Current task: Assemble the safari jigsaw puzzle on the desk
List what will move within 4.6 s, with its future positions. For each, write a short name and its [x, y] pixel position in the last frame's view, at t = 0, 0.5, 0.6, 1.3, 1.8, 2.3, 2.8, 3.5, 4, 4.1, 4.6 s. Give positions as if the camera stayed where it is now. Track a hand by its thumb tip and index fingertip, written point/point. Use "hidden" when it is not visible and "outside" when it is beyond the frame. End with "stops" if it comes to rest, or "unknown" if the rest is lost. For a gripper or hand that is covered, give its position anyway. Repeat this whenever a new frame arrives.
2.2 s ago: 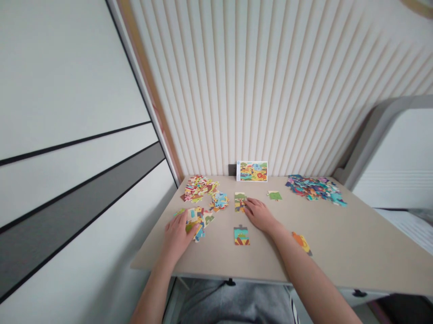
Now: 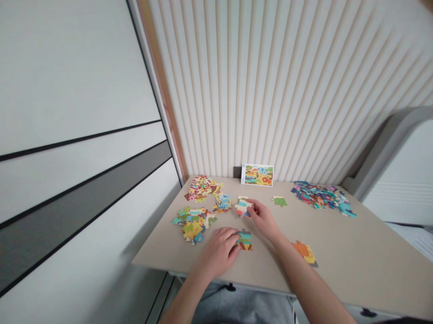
cream, blue and pink puzzle piece: [243, 207] [244, 206] [245, 205] [238, 211] [222, 229] stops
yellow puzzle piece with green leaf: [192, 229] [192, 229] [192, 229] [192, 229] [192, 229] [191, 230] [209, 230] [239, 208] stops
left hand: [238, 248]/[245, 238] [238, 246]/[246, 238] [236, 242]/[242, 236] [196, 222]/[193, 209] [187, 219]/[187, 213] [191, 235]/[188, 223] [208, 241]/[205, 224] [233, 245]/[239, 242] [233, 247]/[238, 246] [233, 246]/[238, 245] [221, 232]/[224, 223]
right hand: [248, 207]/[245, 201] [249, 206]/[246, 201] [249, 206]/[246, 201] [244, 211]/[241, 205] [232, 225]/[227, 218] [234, 225]/[228, 221] [231, 229]/[225, 225] [245, 207]/[244, 203] stops

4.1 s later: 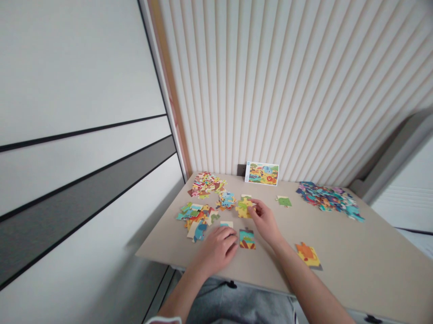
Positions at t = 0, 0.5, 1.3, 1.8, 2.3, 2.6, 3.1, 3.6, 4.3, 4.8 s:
yellow puzzle piece with green leaf: [244, 208] [244, 208] [244, 210] [245, 210] [243, 211] [243, 210] [242, 212] [242, 212] [238, 219] [234, 227]
lime green and light blue puzzle piece: [185, 212] [185, 212] [183, 210] [177, 210] [185, 207] [173, 211] [173, 212] [176, 216] [176, 221] [176, 221]
left hand: [236, 245]/[241, 243] [224, 230]/[227, 221] [183, 215]/[184, 205] [175, 215]/[174, 204] [185, 210]/[181, 198] [168, 211]/[167, 198] [179, 212]/[178, 208] [184, 222]/[183, 213] [183, 240]/[183, 223] [183, 240]/[182, 222]
right hand: [249, 206]/[248, 202] [249, 207]/[248, 203] [249, 207]/[247, 204] [248, 208]/[246, 204] [248, 209]/[246, 204] [248, 209]/[246, 205] [246, 210]/[245, 206] [246, 211]/[244, 206] [241, 216]/[238, 210] [235, 226]/[230, 217]

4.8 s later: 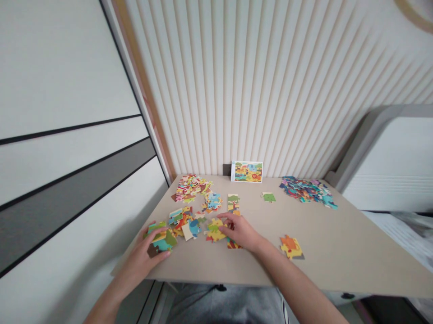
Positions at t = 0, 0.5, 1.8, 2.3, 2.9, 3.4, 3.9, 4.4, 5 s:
yellow puzzle piece with green leaf: [216, 230] [217, 233] [198, 243] stops
lime green and light blue puzzle piece: [158, 229] [166, 231] [211, 205] [190, 198] [170, 197] [181, 199] [168, 195] [182, 199] [206, 216]
turquoise and olive green puzzle piece: [164, 241] [175, 235] [225, 208] [202, 196] [182, 199] [192, 204] [180, 202] [193, 205] [208, 232]
left hand: [167, 249]/[166, 230] [171, 234]/[173, 224] [218, 211]/[219, 210] [195, 197]/[195, 198] [176, 199]/[177, 202] [185, 203]/[184, 206] [170, 199]/[172, 204] [186, 203]/[188, 208] [204, 224]/[206, 229]
right hand: [221, 228]/[216, 219] [221, 230]/[216, 220] [229, 212]/[231, 212] [219, 247]/[213, 227] [214, 251]/[211, 233] [215, 237]/[211, 230] [217, 234]/[213, 233] [216, 236]/[212, 227] [216, 235]/[219, 236]

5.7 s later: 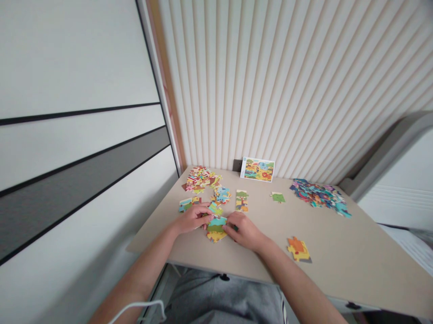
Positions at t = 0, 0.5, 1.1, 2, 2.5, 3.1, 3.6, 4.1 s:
lime green and light blue puzzle piece: [216, 209] [214, 203] [186, 187] hidden hidden hidden hidden [188, 208]
turquoise and olive green puzzle piece: [216, 224] [220, 218] [234, 205] [216, 225] [218, 223] [218, 226] [230, 208] [231, 210]
left hand: [213, 218]/[216, 221] [210, 210]/[216, 210] [184, 190]/[180, 179] [212, 208]/[215, 201] [202, 206]/[205, 206] [209, 213]/[211, 209] [209, 212]/[213, 211] [216, 247]/[221, 227]
right hand: [224, 229]/[230, 233] [228, 219]/[231, 226] [239, 208]/[242, 215] [223, 227]/[227, 232] [226, 224]/[230, 229] [225, 226]/[229, 231] [237, 209]/[238, 217] [237, 210]/[239, 218]

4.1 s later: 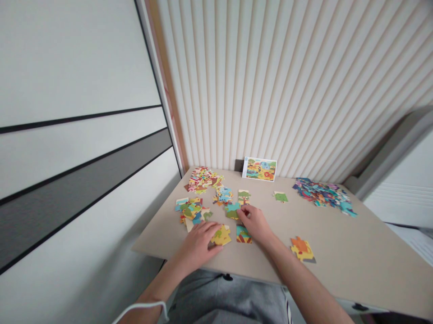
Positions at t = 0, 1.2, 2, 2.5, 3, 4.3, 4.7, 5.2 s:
cream, blue and pink puzzle piece: hidden [220, 236] [219, 239] [221, 232] [230, 213] [267, 199] stops
yellow puzzle piece with green leaf: [221, 235] [206, 221] [207, 220] [206, 220] [213, 230] [221, 241] stops
turquoise and olive green puzzle piece: [233, 211] [220, 218] [222, 214] [222, 214] [222, 214] [222, 214] [222, 214] hidden
cream, sky blue and green puzzle piece: [181, 204] [181, 204] [181, 204] [181, 204] [181, 204] [176, 200] [236, 196] [252, 203]
left hand: [219, 247]/[224, 227] [204, 229]/[206, 215] [204, 229]/[206, 216] [204, 228]/[206, 215] [209, 238]/[214, 226] [174, 204]/[172, 194] [228, 203]/[231, 189] [245, 212]/[250, 198]
right hand: [239, 211]/[241, 218] [226, 231]/[222, 223] [226, 250]/[218, 235] [227, 243]/[218, 223] [238, 220]/[233, 205] [271, 204]/[264, 202] [270, 205]/[262, 201] [257, 208]/[253, 197]

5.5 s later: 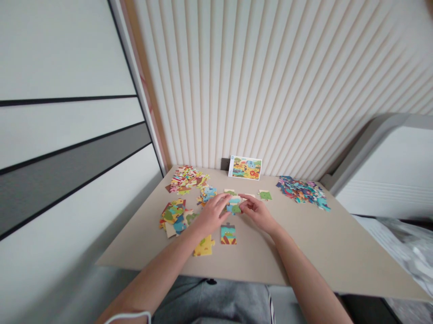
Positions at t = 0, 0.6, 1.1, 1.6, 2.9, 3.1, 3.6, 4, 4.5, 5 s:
cream, sky blue and green puzzle piece: [235, 204] [234, 205] [234, 204] [234, 203] [253, 191] [252, 191] [251, 194] [244, 210] stops
left hand: [229, 211]/[234, 195] [229, 212]/[230, 195] [228, 212]/[230, 197] [230, 214]/[229, 198] [227, 216]/[231, 213] [227, 216]/[231, 213] [228, 217]/[232, 213] [228, 221]/[236, 212] [230, 221]/[236, 214] [244, 233]/[249, 222]
right hand: [242, 206]/[238, 197] [242, 207]/[238, 197] [250, 198]/[246, 194] [241, 208]/[240, 213] [258, 193]/[258, 185] [259, 191]/[258, 191] [255, 194]/[258, 196] [247, 203]/[250, 208] [252, 205]/[250, 202] [268, 200]/[262, 195]

